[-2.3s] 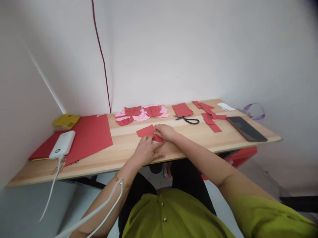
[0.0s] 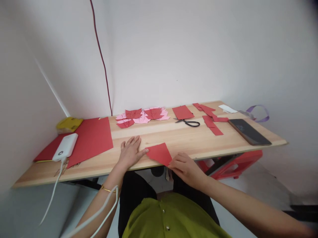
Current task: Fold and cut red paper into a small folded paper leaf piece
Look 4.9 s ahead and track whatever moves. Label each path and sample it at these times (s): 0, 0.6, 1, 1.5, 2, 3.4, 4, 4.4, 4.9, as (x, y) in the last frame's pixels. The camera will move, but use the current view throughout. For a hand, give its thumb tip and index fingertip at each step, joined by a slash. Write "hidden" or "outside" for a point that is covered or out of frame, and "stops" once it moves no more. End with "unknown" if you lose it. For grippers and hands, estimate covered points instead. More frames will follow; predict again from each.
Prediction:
folded red paper piece: (160, 154) (138, 125) (143, 127) (144, 126) (143, 124) (140, 121) (144, 123) (149, 125) (151, 126)
left hand: (146, 148)/(142, 141) (141, 122)/(139, 120) (147, 127)/(145, 124) (147, 128)/(146, 124) (147, 128)/(146, 126) (144, 127)/(142, 126) (145, 128)/(143, 127) (150, 131)/(150, 128) (147, 128)/(144, 126)
right hand: (172, 164)/(170, 167) (148, 138)/(149, 133) (152, 132)/(151, 133) (157, 125)/(155, 131) (153, 134)/(156, 136) (154, 135)/(156, 137) (155, 130)/(157, 132) (156, 128)/(156, 129) (158, 127)/(160, 130)

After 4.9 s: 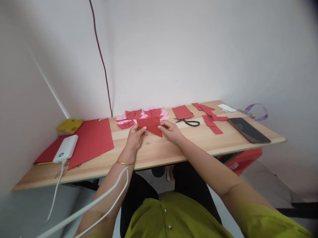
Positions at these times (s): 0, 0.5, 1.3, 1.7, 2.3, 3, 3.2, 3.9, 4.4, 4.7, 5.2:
folded red paper piece: (151, 126) (158, 148) (161, 152) (162, 150) (162, 151) (162, 150) (162, 151) (161, 150) (162, 152) (162, 149) (162, 152)
left hand: (148, 128)/(144, 125) (148, 154)/(154, 155) (158, 150)/(159, 146) (157, 150)/(160, 145) (157, 151)/(161, 144) (157, 152)/(161, 145) (157, 152)/(161, 145) (156, 151)/(160, 144) (157, 152)/(160, 145) (156, 152)/(160, 145) (156, 156)/(159, 150)
right hand: (158, 127)/(161, 129) (166, 146)/(165, 148) (164, 146)/(158, 142) (170, 136)/(164, 134) (169, 140)/(160, 140) (169, 142)/(160, 141) (169, 142)/(160, 141) (167, 141)/(160, 139) (162, 144)/(157, 140) (168, 138)/(164, 134) (168, 160)/(160, 145)

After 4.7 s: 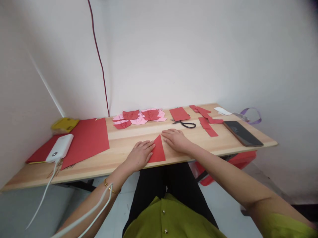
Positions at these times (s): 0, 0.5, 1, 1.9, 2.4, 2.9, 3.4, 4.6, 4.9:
folded red paper piece: (158, 150) (157, 153) (158, 153) (156, 151) (156, 151) (156, 151) (158, 149) (151, 145) (150, 137)
left hand: (152, 153)/(156, 146) (151, 157)/(154, 151) (148, 164)/(151, 163) (148, 158)/(143, 164) (147, 156)/(142, 161) (147, 156)/(142, 161) (149, 160)/(159, 157) (147, 165)/(146, 159) (149, 143)/(147, 144)
right hand: (164, 140)/(161, 135) (163, 162)/(156, 147) (165, 163)/(162, 160) (162, 152)/(165, 154) (161, 152)/(165, 153) (161, 153)/(165, 153) (164, 153)/(160, 146) (162, 153)/(158, 152) (179, 124)/(181, 126)

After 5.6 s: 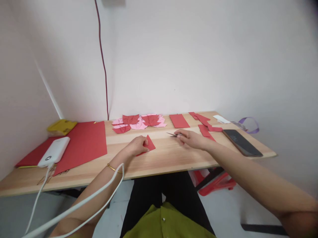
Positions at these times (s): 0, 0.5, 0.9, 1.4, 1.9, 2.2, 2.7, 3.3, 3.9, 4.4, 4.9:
folded red paper piece: (150, 143) (149, 145) (149, 146) (149, 146) (149, 147) (148, 147) (146, 147) (145, 143) (144, 144) stops
black-handled scissors: (178, 136) (164, 139) (161, 142) (160, 143) (159, 145) (157, 146) (160, 149) (161, 140) (152, 142) (149, 145) (148, 147)
left hand: (147, 150)/(146, 146) (147, 152)/(146, 146) (149, 150)/(152, 140) (147, 146)/(152, 145) (148, 146)/(152, 146) (147, 146)/(152, 145) (147, 145)/(149, 140) (147, 148)/(143, 146) (143, 144)/(148, 143) (144, 145)/(145, 144) (144, 146)/(142, 143)
right hand: (179, 136)/(175, 136) (165, 144)/(161, 141) (162, 148)/(158, 146) (162, 149)/(157, 147) (161, 151)/(159, 151) (159, 153)/(157, 153) (162, 154)/(159, 154) (163, 144)/(161, 143) (154, 147)/(154, 147) (152, 150)/(152, 150) (149, 153)/(150, 154)

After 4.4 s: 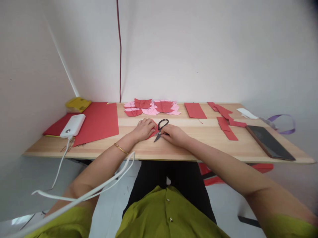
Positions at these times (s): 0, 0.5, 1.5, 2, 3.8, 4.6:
folded red paper piece: (154, 130) (153, 129) (152, 130) (151, 130) (150, 133) (163, 107)
black-handled scissors: (160, 130) (159, 132) (186, 124) (195, 129) hidden (185, 104)
left hand: (154, 130)/(156, 129) (154, 131)/(153, 128) (149, 121)/(149, 126) (151, 125)/(152, 126) (146, 124)/(142, 126) (156, 105)/(155, 110)
right hand: (163, 136)/(163, 136) (160, 138)/(161, 139) (187, 128)/(185, 129) (156, 133)/(152, 129) unknown

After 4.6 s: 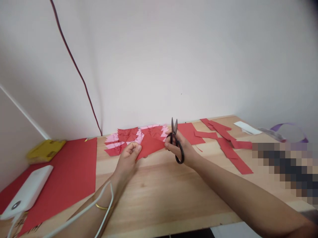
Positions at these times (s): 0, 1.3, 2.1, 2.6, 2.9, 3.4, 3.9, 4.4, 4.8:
folded red paper piece: (150, 145) (152, 166) (151, 176) (150, 175) (151, 175) (143, 161) (143, 158) (151, 165) (151, 172)
black-handled scissors: (175, 141) (167, 159) (163, 171) (164, 172) (164, 170) (180, 154) (196, 154) (198, 156) (198, 156)
left hand: (140, 145)/(140, 150) (144, 152)/(142, 154) (146, 155)/(144, 156) (146, 155)/(145, 157) (147, 156)/(145, 157) (135, 146)/(133, 149) (133, 145)/(131, 149) (143, 151)/(139, 153) (141, 150)/(138, 153)
right hand: (165, 144)/(167, 135) (158, 162)/(156, 150) (156, 170)/(152, 167) (159, 170)/(154, 170) (160, 169)/(159, 171) (179, 158)/(175, 154) (195, 152)/(190, 148) (159, 158)/(160, 156) (157, 169)/(162, 171)

